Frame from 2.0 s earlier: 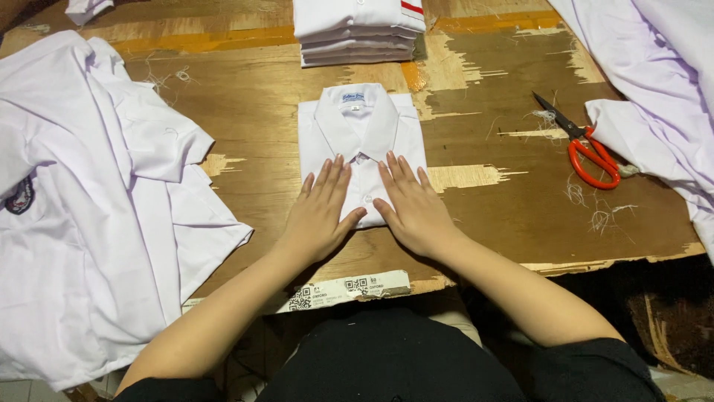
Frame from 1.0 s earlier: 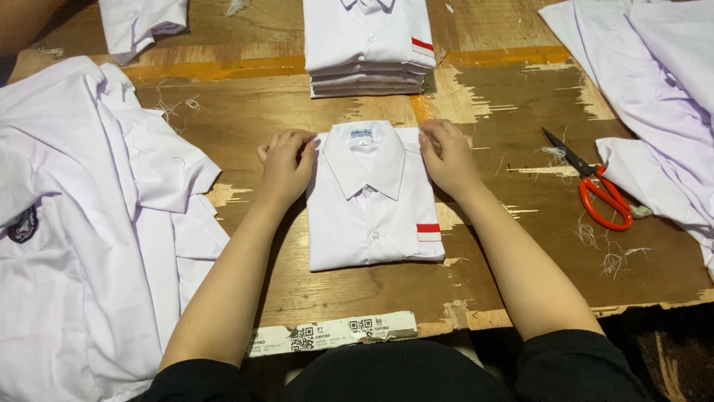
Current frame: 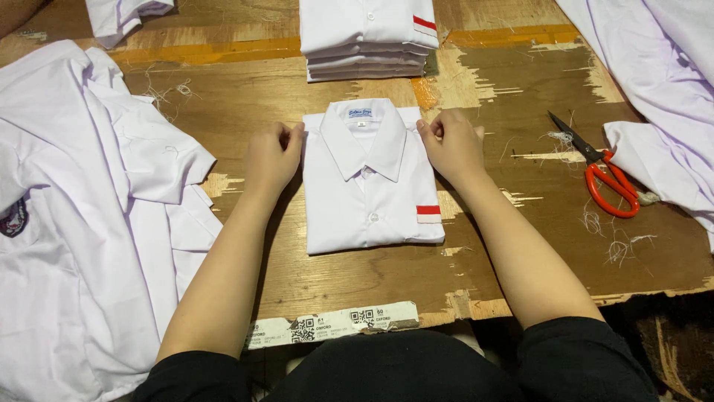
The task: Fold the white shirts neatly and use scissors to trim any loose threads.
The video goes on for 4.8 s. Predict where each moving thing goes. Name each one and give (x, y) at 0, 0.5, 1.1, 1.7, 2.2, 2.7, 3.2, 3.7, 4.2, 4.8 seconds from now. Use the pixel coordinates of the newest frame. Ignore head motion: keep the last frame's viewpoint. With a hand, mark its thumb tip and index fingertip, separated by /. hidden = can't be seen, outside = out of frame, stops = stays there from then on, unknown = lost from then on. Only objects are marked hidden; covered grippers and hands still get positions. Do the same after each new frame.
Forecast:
folded white shirt: (370, 179) (369, 177) (366, 171) (368, 159) (364, 154) outside outside outside outside outside
left hand: (302, 127)/(294, 142) (298, 131)/(296, 144) (316, 136)/(291, 132) (310, 123)/(310, 137) (318, 138)/(309, 123) outside outside outside outside/(304, 11) (308, 14)/(308, 32)
right hand: (420, 125)/(432, 136) (422, 129)/(430, 137) (414, 154)/(425, 152) (410, 125)/(414, 132) (398, 149)/(400, 115) outside outside outside outside (431, 13)/(426, 11)

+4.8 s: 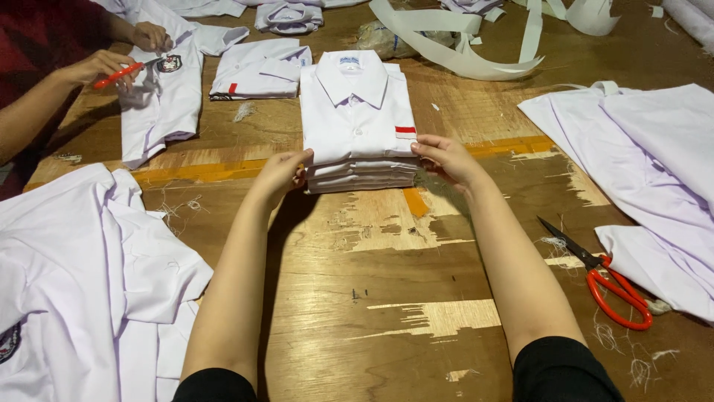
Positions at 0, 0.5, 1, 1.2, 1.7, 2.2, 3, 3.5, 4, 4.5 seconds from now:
unfolded white shirt with badge: (73, 307) (73, 307) (73, 307) (73, 307) (73, 307) (73, 307) (73, 307) (73, 307) (73, 307) (111, 302)
left hand: (312, 151)/(313, 161) (317, 160)/(316, 165) (315, 152)/(301, 142) (353, 97)/(341, 79) (360, 103)/(354, 94) (318, 154)/(316, 156) (369, 368)/(354, 321) outside/(399, 384) (311, 369)/(321, 344) (117, 241)/(82, 230)
right hand: (414, 148)/(411, 145) (415, 155)/(420, 161) (420, 141)/(430, 139) (387, 92)/(399, 78) (355, 100)/(361, 93) (414, 141)/(408, 132) (443, 291)/(453, 257) (419, 257)/(428, 230) (347, 262)/(364, 235) (161, 270)/(157, 246)

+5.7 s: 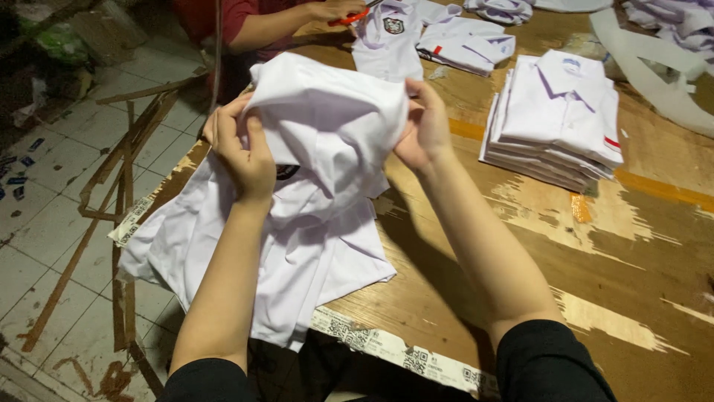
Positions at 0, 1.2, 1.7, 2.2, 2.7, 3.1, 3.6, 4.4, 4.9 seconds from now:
unfolded white shirt with badge: (312, 168) (464, 263) (508, 269) (489, 284) (465, 276) (468, 281) (474, 280) (467, 277) (467, 277)
left hand: (253, 110)/(253, 108) (397, 342)/(404, 282) (324, 214)/(331, 209) (431, 305)/(440, 276) (471, 337)/(481, 331) (467, 346)/(470, 333) (513, 316)/(514, 297) (492, 320)/(492, 316) (489, 326)/(494, 328)
right hand: (407, 85)/(386, 92) (642, 289)/(623, 275) (697, 312)/outside (637, 371)/(641, 398) (656, 383)/(657, 381) outside (498, 339)/(505, 322) (523, 326)/(522, 323) outside

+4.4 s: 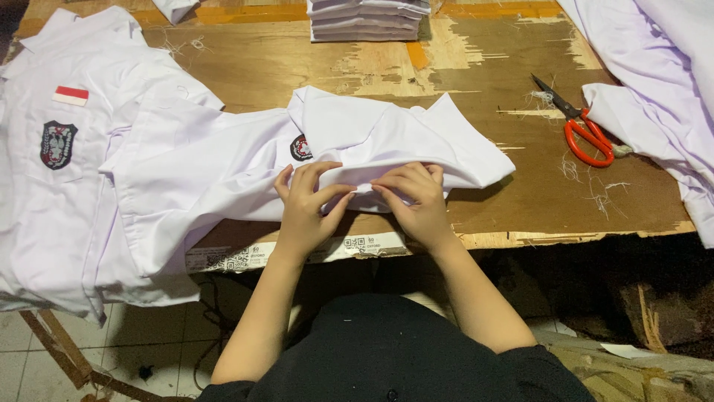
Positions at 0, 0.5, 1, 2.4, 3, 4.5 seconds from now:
unfolded white shirt with badge: (303, 165) (306, 165) (305, 174) (338, 188) (337, 175) (344, 213)
left hand: (353, 196)/(351, 193) (350, 203)/(353, 202) (331, 246)/(309, 208) (172, 210)/(139, 196) (124, 171)/(128, 181) (202, 200)/(184, 182)
right hand: (374, 188)/(371, 186) (566, 166)/(580, 143) (468, 171)/(492, 150) (452, 170)/(461, 145) (530, 117)/(531, 101) (488, 174)/(495, 161)

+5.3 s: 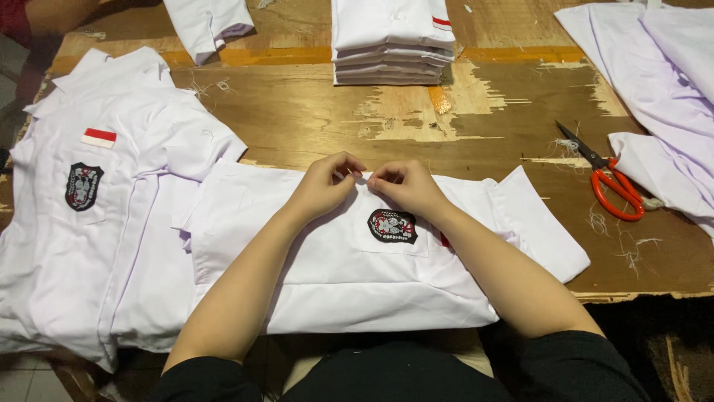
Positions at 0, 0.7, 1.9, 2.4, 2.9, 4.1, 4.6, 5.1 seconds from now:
red-handled scissors: (601, 168) (601, 168) (602, 161) (503, 193) (463, 200) (455, 199) (460, 196) (447, 198)
left hand: (351, 181)/(363, 171) (369, 194)/(373, 191) (374, 194)/(371, 197) (370, 195)/(371, 191) (375, 193)/(375, 192) (378, 188)/(379, 188) (379, 184)/(378, 188) (381, 190)/(382, 187)
right hand: (371, 186)/(368, 183) (379, 174)/(379, 170) (596, 188)/(625, 190) (499, 221)/(521, 200) (468, 232)/(480, 200) (459, 228)/(475, 200) (460, 229)/(493, 195) (451, 229)/(467, 198)

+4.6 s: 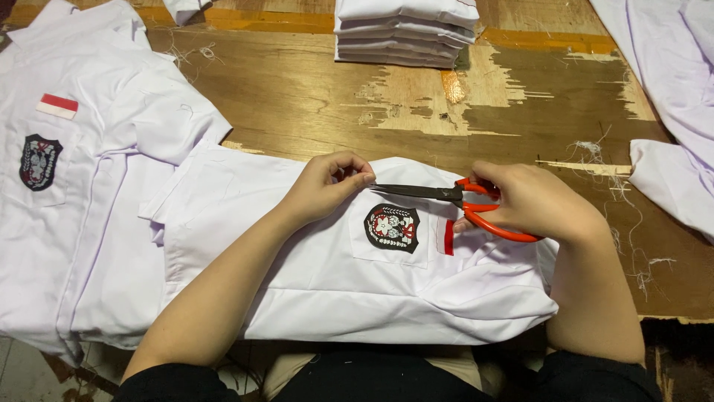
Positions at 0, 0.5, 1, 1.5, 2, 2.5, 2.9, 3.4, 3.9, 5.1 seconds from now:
unfolded white shirt with badge: (355, 249) (356, 249) (354, 250) (350, 247) (350, 247) (350, 247) (370, 241) (359, 249) (360, 250) (356, 242)
red-handled scissors: (459, 197) (444, 197) (440, 199) (484, 155) (478, 148) (479, 138) (435, 155) (345, 142) (304, 144) (308, 133)
left hand: (373, 177)/(371, 180) (374, 183)/(375, 180) (376, 178)/(377, 177) (317, 126)/(318, 133) (294, 79)/(294, 83) (274, 107)/(294, 93) (250, 163)/(250, 146) (225, 115)/(227, 113) (259, 207)/(250, 195) (248, 162)/(247, 152)
right hand: (455, 232)/(493, 198) (445, 231)/(466, 198) (443, 230)/(456, 199) (469, 178)/(517, 171) (462, 166)/(502, 162) (459, 158)/(502, 155) (439, 187)/(453, 159) (348, 172)/(370, 156) (310, 166)/(332, 151) (311, 153)/(332, 139)

